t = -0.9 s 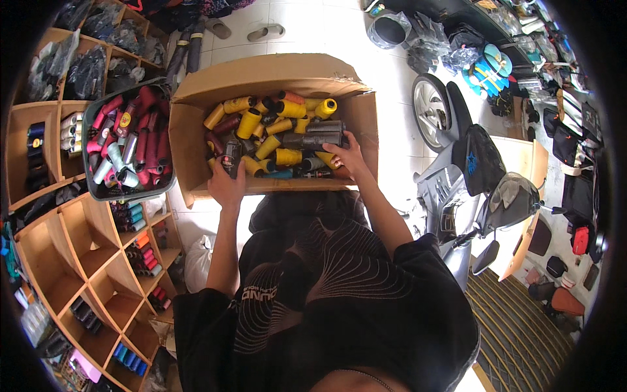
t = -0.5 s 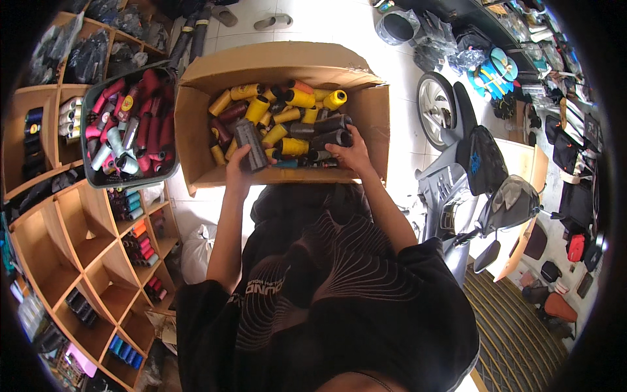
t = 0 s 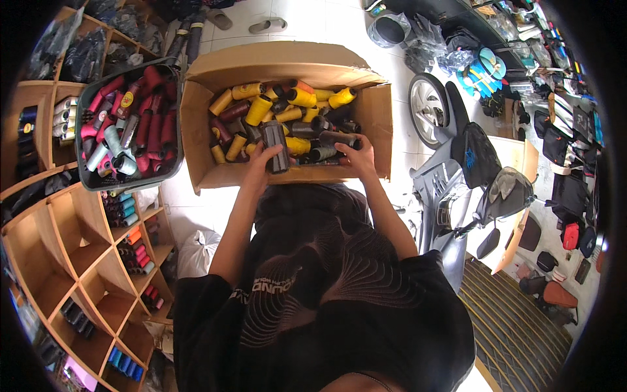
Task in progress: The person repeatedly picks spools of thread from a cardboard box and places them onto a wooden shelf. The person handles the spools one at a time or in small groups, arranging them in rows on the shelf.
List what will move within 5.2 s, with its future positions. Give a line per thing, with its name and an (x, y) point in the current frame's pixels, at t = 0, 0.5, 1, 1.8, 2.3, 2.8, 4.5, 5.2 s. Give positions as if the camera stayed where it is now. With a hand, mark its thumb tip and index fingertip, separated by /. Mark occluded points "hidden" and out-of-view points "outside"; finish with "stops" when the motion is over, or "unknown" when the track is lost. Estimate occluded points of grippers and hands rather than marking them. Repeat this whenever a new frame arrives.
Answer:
dark gray thread spool bundle: (275, 147) (273, 164) (258, 240) (197, 290) (105, 329) hidden (72, 304) hidden
dark gray thread spool bundle: (339, 141) (322, 144) (288, 189) (226, 243) (102, 286) hidden (65, 291) hidden
left hand: (277, 146)/(279, 140) (274, 164)/(278, 152) (244, 246)/(248, 224) (195, 296)/(195, 288) (104, 328)/(102, 331) (73, 307)/(73, 314) (73, 299)/(77, 304) (141, 288)/(148, 294)
right hand: (337, 147)/(348, 137) (329, 153)/(315, 140) (289, 186)/(277, 187) (219, 245)/(221, 239) (106, 290)/(96, 282) (60, 311)/(50, 304) (68, 294)/(50, 282) (301, 214)/(303, 215)

